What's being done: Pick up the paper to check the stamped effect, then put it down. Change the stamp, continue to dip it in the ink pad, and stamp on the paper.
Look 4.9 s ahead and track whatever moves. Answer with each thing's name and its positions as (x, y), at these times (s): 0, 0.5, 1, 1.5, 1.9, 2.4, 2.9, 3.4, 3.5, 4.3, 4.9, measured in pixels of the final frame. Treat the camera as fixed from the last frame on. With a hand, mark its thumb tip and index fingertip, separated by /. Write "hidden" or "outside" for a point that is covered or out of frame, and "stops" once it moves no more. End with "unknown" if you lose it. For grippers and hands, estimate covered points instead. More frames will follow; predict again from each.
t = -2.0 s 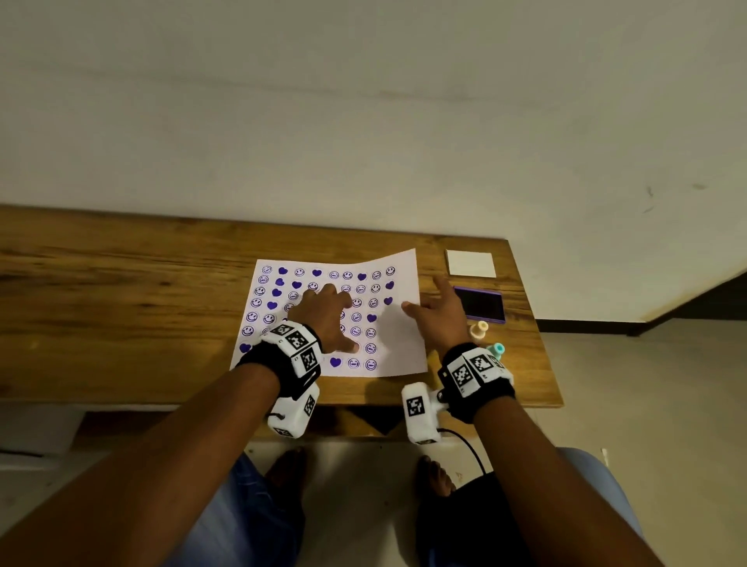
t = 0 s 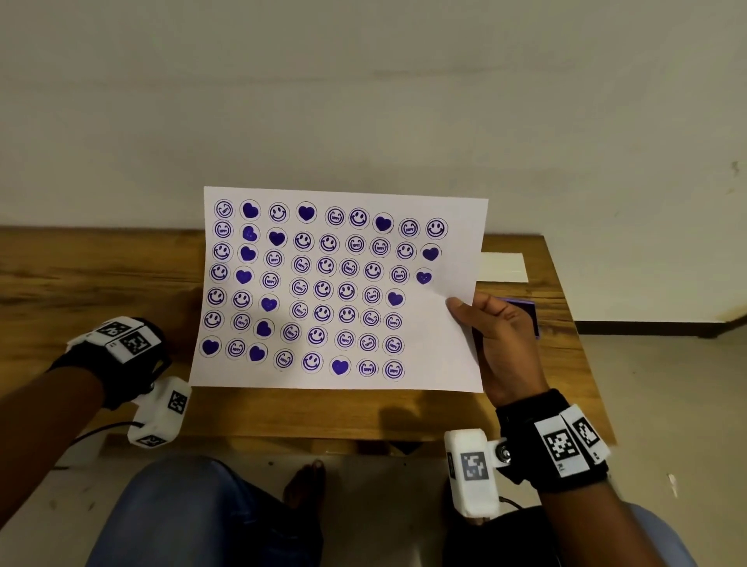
white paper with purple stamp prints: (338, 290) (345, 333) (334, 335) stops
small cream stamp: (507, 347) (507, 347) (505, 347) (504, 346) (497, 320) (505, 322) (544, 307) (562, 305) (559, 306) (555, 305) (538, 311)
round cream stamp cap: hidden hidden hidden hidden (490, 323) (499, 323) (476, 339) (473, 348) stops
left hand: (213, 333)/(207, 318) (236, 352)/(220, 296) (239, 347)/(225, 297) (420, 360)/(420, 332) (508, 348)/(503, 301) (516, 339)/(504, 306) (487, 352)/(488, 322) (485, 358)/(482, 331) (485, 357)/(482, 331) (478, 318)/(474, 292) (479, 337)/(479, 290)
right hand: (451, 306)/(447, 299) (430, 325)/(436, 319) (467, 318)/(470, 306) (503, 342)/(508, 331) (513, 316)/(511, 310) (522, 317)/(517, 315) (564, 311)/(562, 312) (579, 311)/(566, 305) (578, 312)/(564, 305) (577, 311)/(570, 305) (548, 314)/(554, 306)

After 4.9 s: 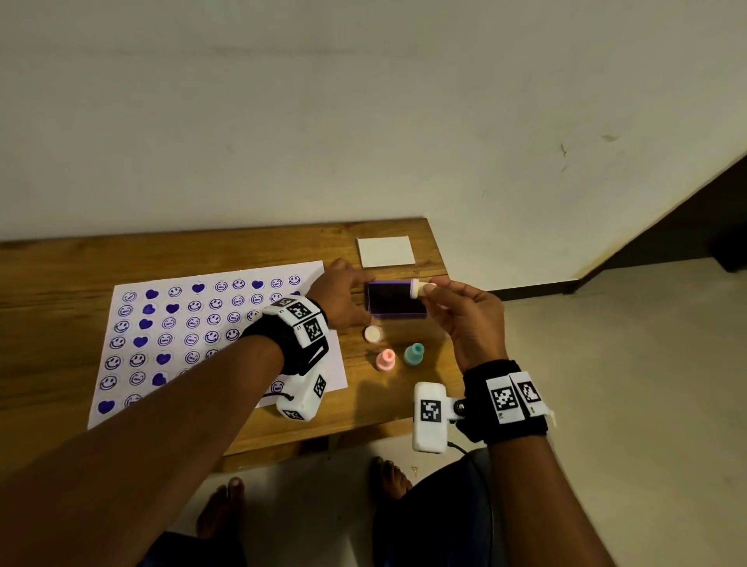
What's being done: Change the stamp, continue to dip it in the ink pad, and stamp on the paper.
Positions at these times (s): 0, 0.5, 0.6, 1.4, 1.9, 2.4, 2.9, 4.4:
small cream stamp: (421, 289) (398, 290) (396, 292) (396, 294) (298, 301) (289, 307) (294, 316) (290, 323)
left hand: (374, 321)/(371, 275) (376, 317)/(371, 280) (376, 317)/(371, 280) (331, 306)/(321, 277) (259, 365)/(251, 307) (254, 367)/(253, 309) (251, 352)/(257, 304) (253, 364)/(254, 310)
right hand: (427, 290)/(431, 282) (396, 284)/(404, 278) (393, 287)/(399, 283) (386, 292)/(396, 288) (295, 319)/(288, 301) (292, 315)/(299, 307) (285, 308)/(303, 304) (271, 315)/(295, 316)

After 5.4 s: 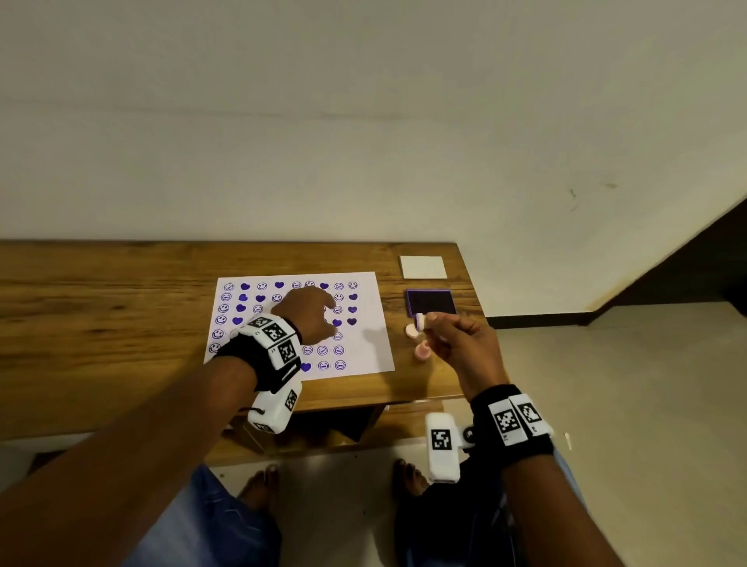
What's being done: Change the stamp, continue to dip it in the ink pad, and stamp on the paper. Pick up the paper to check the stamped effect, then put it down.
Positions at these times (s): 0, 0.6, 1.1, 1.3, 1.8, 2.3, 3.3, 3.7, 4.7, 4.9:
white paper with purple stamp prints: (299, 324) (299, 324) (299, 324) (299, 324) (299, 324) (299, 324) (299, 324) (299, 324) (310, 262) (310, 212)
small cream stamp: (424, 321) (454, 314) (450, 312) (445, 311) (443, 314) (432, 320) (435, 323) stops
round cream stamp cap: (412, 331) (415, 329) (415, 317) (423, 317) (433, 315) (422, 320) hidden hidden hidden hidden
left hand: (336, 329)/(333, 304) (422, 340)/(423, 320) (423, 328)/(423, 307) (430, 329)/(428, 307) (439, 328)/(437, 303) (428, 330)/(429, 306) (304, 357)/(297, 315) (303, 358)/(297, 316) (220, 301)/(219, 278) (200, 331)/(197, 297)
right hand: (431, 319)/(428, 317) (454, 310)/(459, 306) (449, 308)/(455, 303) (446, 308)/(451, 300) (446, 311)/(450, 304) (429, 317)/(432, 310) (395, 287)/(400, 287) (352, 289)/(377, 299) (391, 260)/(392, 276) (409, 230)/(401, 238)

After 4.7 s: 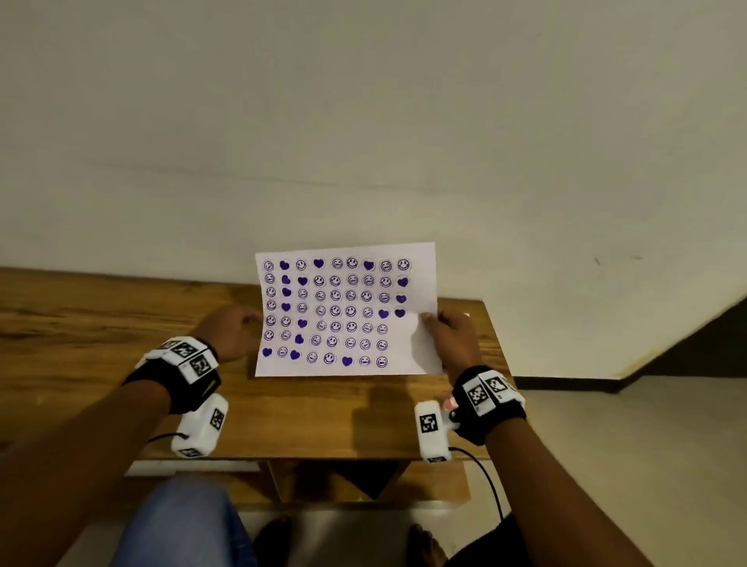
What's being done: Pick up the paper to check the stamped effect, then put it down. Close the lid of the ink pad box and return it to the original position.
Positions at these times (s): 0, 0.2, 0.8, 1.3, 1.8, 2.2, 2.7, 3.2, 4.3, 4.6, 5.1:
white paper with purple stamp prints: (347, 311) (355, 268) (359, 258) (357, 263) (349, 345) (335, 356) stops
white rectangular ink pad lid: (450, 321) (450, 321) (450, 321) (450, 321) (450, 321) (450, 321) (450, 321) (450, 321) (441, 316) (455, 319) (459, 344)
left hand: (263, 342)/(264, 320) (243, 369)/(242, 337) (249, 398)/(240, 347) (252, 395)/(237, 343) (249, 402)/(245, 347) (247, 401)/(249, 341) (246, 401)/(249, 340) (239, 395)/(245, 349) (411, 393)/(411, 355) (411, 391)/(410, 356) (438, 346)/(433, 333)
right hand: (423, 315)/(423, 330) (444, 290)/(436, 297) (460, 286)/(456, 284) (458, 291)/(452, 286) (426, 328)/(420, 339) (406, 351)/(401, 353) (397, 348)/(416, 356) (438, 337)/(444, 338) (433, 325)/(447, 324) (443, 324)/(464, 305) (451, 355)/(471, 336)

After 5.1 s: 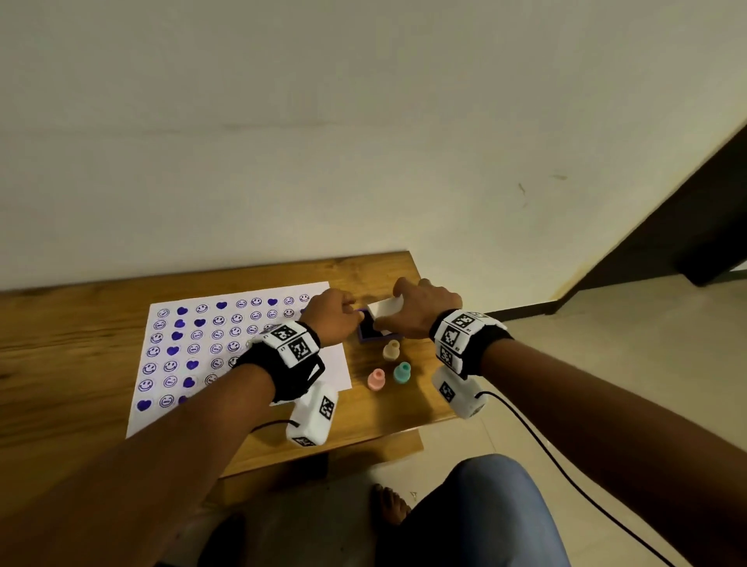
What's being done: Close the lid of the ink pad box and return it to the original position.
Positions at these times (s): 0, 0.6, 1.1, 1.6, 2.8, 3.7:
white rectangular ink pad lid: (385, 307) (385, 321) stops
left hand: (359, 315)/(355, 301) (372, 320)/(362, 318) (368, 326)/(365, 327) (368, 333)/(364, 320) (373, 336)/(364, 304) (369, 327)/(364, 303)
right hand: (375, 323)/(398, 296) (369, 329)/(398, 306) (403, 319)/(408, 311) (406, 320)/(406, 306) (410, 315)/(406, 311) (406, 308)/(407, 305)

